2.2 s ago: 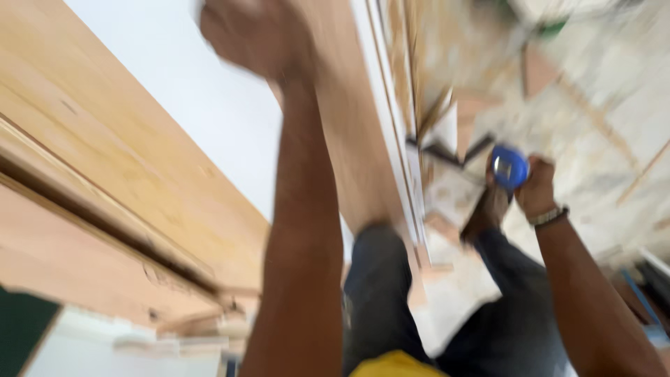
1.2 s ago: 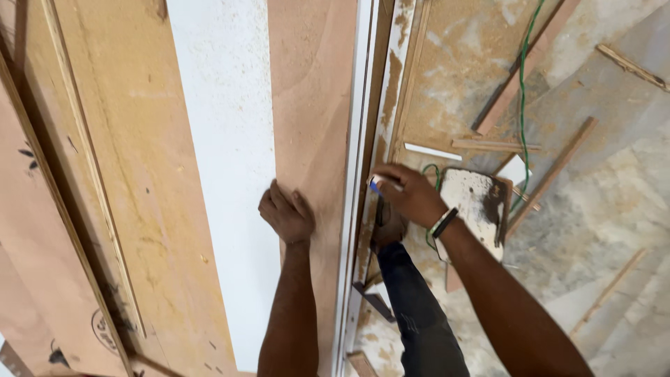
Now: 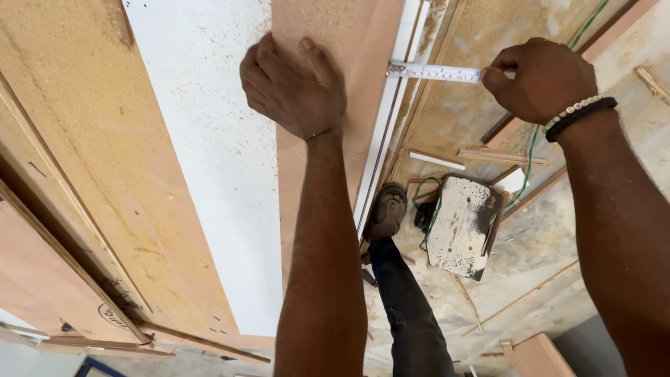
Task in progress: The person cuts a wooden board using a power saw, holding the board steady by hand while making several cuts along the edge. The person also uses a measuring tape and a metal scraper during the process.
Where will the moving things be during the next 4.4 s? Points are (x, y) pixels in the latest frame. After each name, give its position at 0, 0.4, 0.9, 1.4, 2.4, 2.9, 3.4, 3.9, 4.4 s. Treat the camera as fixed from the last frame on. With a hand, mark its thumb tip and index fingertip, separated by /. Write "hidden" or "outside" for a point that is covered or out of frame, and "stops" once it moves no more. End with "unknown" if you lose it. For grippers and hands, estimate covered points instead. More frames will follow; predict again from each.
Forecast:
blue tape measure: (496, 76) (487, 68) (492, 72) (479, 65) (471, 66) (473, 67) (475, 63) (473, 108) (477, 124)
right hand: (489, 75)/(501, 71) (472, 69)/(489, 71) (478, 70)/(493, 75) (469, 63)/(478, 67) (470, 63)/(476, 68) (470, 63)/(476, 69) (471, 61)/(475, 67) (462, 96)/(468, 102) outside

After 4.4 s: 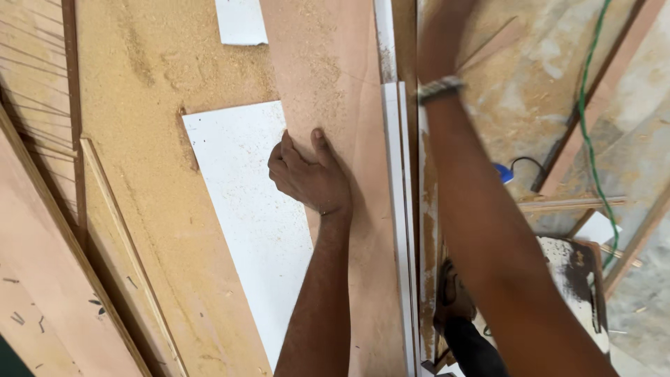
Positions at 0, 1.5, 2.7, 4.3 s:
left hand: (318, 130)/(284, 134) (309, 151)/(288, 128) (306, 152)/(283, 129) (358, 340)/(329, 329)
right hand: (448, 3)/outside (365, 65)/(368, 74) (362, 66)/(369, 78) outside

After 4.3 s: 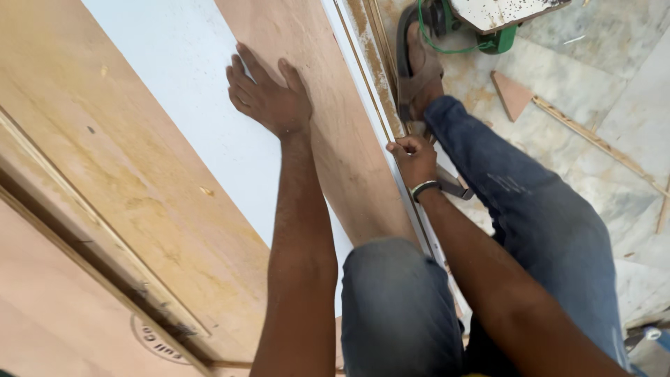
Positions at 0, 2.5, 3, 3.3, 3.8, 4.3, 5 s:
green circular saw with wooden base plate: (490, 15) (521, 278) (487, 288) (486, 285) (476, 265) (465, 223) (442, 135)
right hand: (389, 148)/(395, 149) (586, 332)/(541, 318) (526, 345)/(498, 338) (522, 343)/(495, 335) (516, 325)/(490, 321) (516, 292)/(479, 282) (494, 190)/(457, 193)

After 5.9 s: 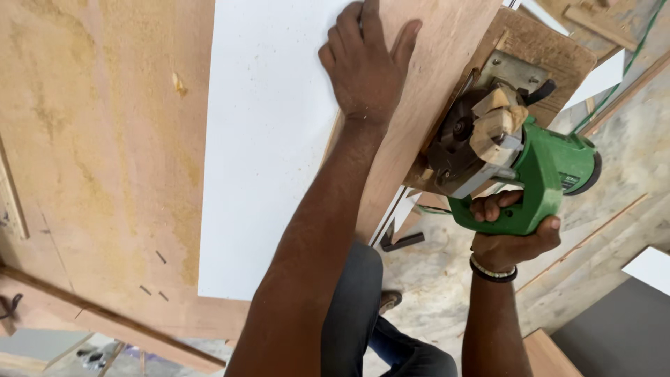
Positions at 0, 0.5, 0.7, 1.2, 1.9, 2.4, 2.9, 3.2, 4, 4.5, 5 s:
green circular saw with wooden base plate: (513, 136) (544, 108) (558, 89) (604, 14) outside outside outside outside outside outside outside
left hand: (417, 27)/outside (414, 25)/outside (409, 29)/(367, 1) (408, 30)/outside outside outside outside outside outside outside outside
right hand: (561, 223)/(509, 205) (595, 181)/(528, 173) (612, 162)/(541, 156) (666, 102)/(580, 100) outside/(630, 49) outside outside outside outside/(618, 45) outside outside

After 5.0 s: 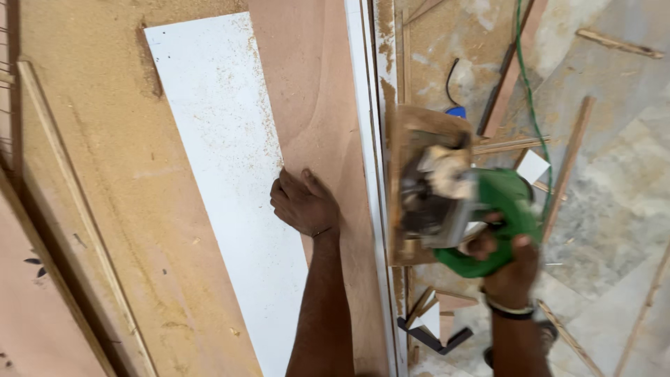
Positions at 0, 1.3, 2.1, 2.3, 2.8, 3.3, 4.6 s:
green circular saw with wooden base plate: (461, 199) (443, 199) (459, 208) (435, 206) (428, 197) (431, 179) (421, 96)
right hand: (530, 231)/(497, 217) (495, 255)/(457, 234) (522, 266)/(481, 247) (486, 266)/(454, 248) (463, 267)/(433, 257) (486, 246)/(452, 245) (503, 142)/(457, 152)

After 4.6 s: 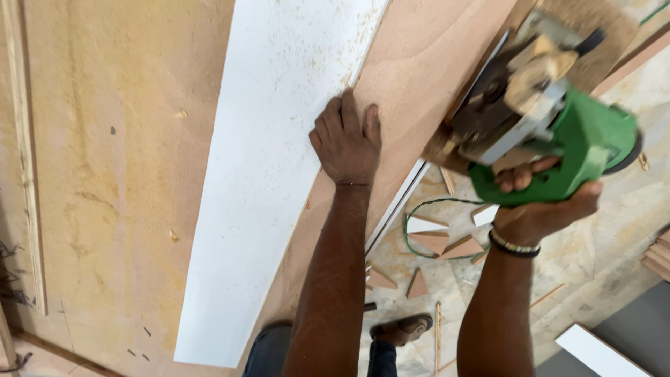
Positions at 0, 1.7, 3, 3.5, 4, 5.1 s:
green circular saw with wooden base plate: (550, 105) (623, 32) (529, 176) (580, 199) (535, 130) (581, 190)
right hand: (603, 200)/(540, 180) outside (518, 223)/(516, 216) (584, 244)/(592, 230) (522, 180)/(524, 166) (403, 169)/(415, 164)

